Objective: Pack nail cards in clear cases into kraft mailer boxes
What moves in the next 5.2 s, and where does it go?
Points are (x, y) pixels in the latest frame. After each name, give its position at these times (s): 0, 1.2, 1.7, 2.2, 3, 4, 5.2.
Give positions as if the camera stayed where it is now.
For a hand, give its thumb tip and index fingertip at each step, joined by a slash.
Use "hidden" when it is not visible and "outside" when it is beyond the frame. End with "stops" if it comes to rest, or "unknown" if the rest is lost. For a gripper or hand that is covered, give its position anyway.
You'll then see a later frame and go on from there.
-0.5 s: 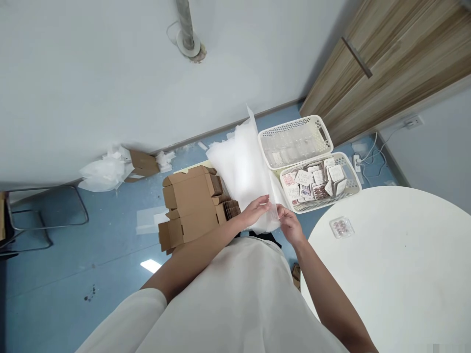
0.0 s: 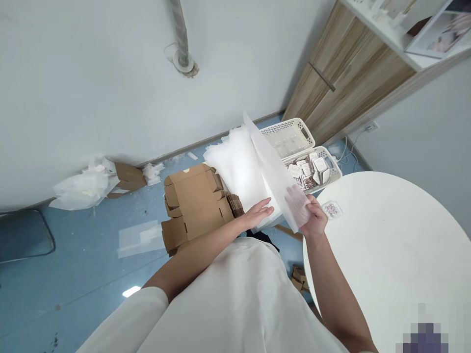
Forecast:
white foam wrapping sheet: (277, 176) (292, 224) (309, 227) (323, 227) (322, 237) (324, 233) (324, 233)
clear case with nail card: (332, 209) (332, 209) (332, 209) (332, 209) (332, 209) (332, 209) (362, 255)
right hand: (308, 204)/(307, 206) (385, 341)/(377, 329) outside outside/(380, 340) (349, 332)/(345, 321) (334, 296)/(344, 292) (351, 271)/(355, 260)

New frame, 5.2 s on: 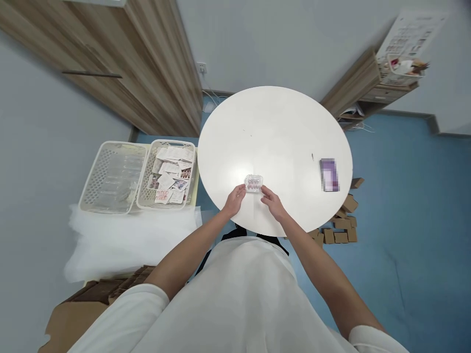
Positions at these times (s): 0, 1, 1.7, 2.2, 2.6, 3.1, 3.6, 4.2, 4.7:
white foam wrapping sheet: (259, 167) (259, 167) (259, 172) (261, 170) (259, 170) (261, 170) (264, 177) (261, 177) (258, 181)
clear case with nail card: (254, 183) (287, 199) (292, 207) (292, 207) (292, 207) (290, 207) (289, 219) (294, 213) (287, 206)
left hand: (244, 191)/(246, 185) (279, 211)/(273, 202) (266, 215)/(268, 216) (268, 214)/(269, 216) (264, 207)/(263, 210) (275, 217)/(280, 211) (278, 224)/(279, 216) (279, 210)/(276, 206) (264, 201)/(262, 201)
right hand: (262, 199)/(261, 186) (290, 214)/(286, 203) (289, 216)/(287, 211) (299, 213)/(298, 220) (293, 204)/(293, 209) (288, 215)/(282, 211) (287, 222)/(285, 215) (290, 206)/(287, 204) (291, 197)/(287, 195)

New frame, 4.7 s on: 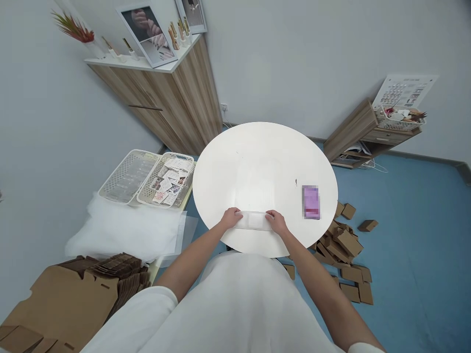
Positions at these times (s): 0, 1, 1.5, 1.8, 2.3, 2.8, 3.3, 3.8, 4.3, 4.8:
white foam wrapping sheet: (255, 204) (257, 212) (257, 207) (256, 207) (256, 222) (254, 211) (255, 209) (254, 214) (254, 215) (256, 211)
left hand: (241, 216)/(241, 216) (250, 231)/(252, 226) (238, 214)/(237, 216) (239, 217)/(241, 207) (248, 234)/(254, 224) (240, 212)/(239, 216) (239, 211)/(237, 200) (248, 226)/(253, 213) (246, 220)/(246, 218) (238, 212)/(239, 205)
right hand: (268, 216)/(265, 214) (261, 232)/(261, 228) (274, 215)/(274, 214) (274, 217)/(277, 208) (261, 238)/(260, 228) (267, 214)/(269, 215) (274, 216)/(277, 205) (262, 229)/(260, 219) (264, 220)/(264, 220) (276, 212)/(282, 205)

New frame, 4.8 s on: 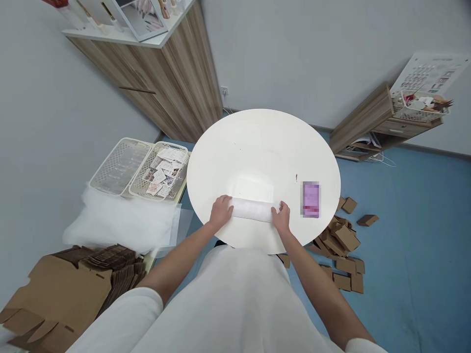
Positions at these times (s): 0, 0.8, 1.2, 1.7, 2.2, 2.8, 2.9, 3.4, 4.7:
white foam wrapping sheet: (252, 207) (257, 204) (251, 210) (245, 210) (237, 210) (248, 207) (248, 207) (244, 212) (243, 216)
left hand: (233, 208)/(234, 200) (257, 233)/(262, 216) (253, 237)/(262, 221) (244, 232)/(245, 215) (232, 215)/(223, 206) (241, 225)/(243, 224) (242, 225)/(244, 224) (239, 231)/(243, 220) (237, 218)/(239, 216)
right hand: (273, 209)/(280, 202) (269, 215)/(269, 212) (264, 217)/(260, 211) (258, 225)/(255, 210) (250, 227)/(246, 214) (244, 228)/(245, 216) (245, 228)/(245, 216) (248, 219)/(248, 217) (250, 215)/(250, 214)

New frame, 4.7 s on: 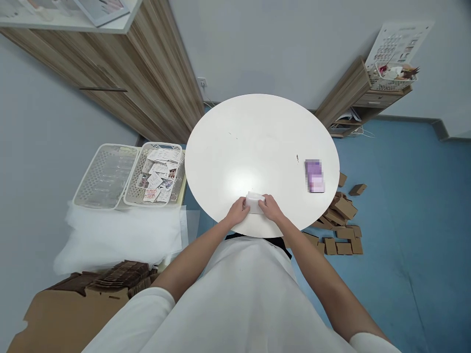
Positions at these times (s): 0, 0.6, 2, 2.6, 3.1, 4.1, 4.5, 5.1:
white foam wrapping sheet: (255, 203) (254, 201) (206, 178) (198, 167) stops
flat kraft mailer box blank: (70, 320) (70, 320) (70, 320) (70, 320) (70, 320) (79, 336) (89, 331) (62, 352)
left hand: (249, 207)/(249, 204) (248, 204)/(246, 198) (201, 191)/(198, 182) (198, 182)/(190, 172) (199, 194)/(193, 183) outside/(88, 352) outside outside
right hand: (261, 201)/(260, 201) (263, 203)/(265, 197) (210, 191)/(211, 179) (199, 179)/(202, 168) (212, 188)/(214, 175) (115, 305)/(109, 292) (107, 298)/(113, 293) (75, 337)/(95, 321)

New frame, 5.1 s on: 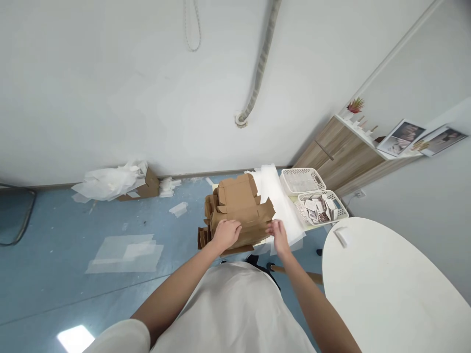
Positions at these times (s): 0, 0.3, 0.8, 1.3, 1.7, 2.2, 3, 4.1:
flat kraft mailer box blank: (243, 209) (247, 206) (258, 216) (302, 242) (362, 296) (364, 320) (370, 322) (352, 309)
left hand: (241, 227)/(241, 233) (243, 228)/(248, 229) (257, 245)/(256, 227) (279, 241)/(263, 225) (343, 284)/(337, 275) (363, 299)/(362, 291) (354, 327)/(359, 325) (368, 338)/(390, 316)
right hand: (277, 222)/(268, 222) (282, 220)/(274, 211) (290, 229)/(288, 223) (366, 274)/(359, 265) outside outside outside outside/(409, 340)

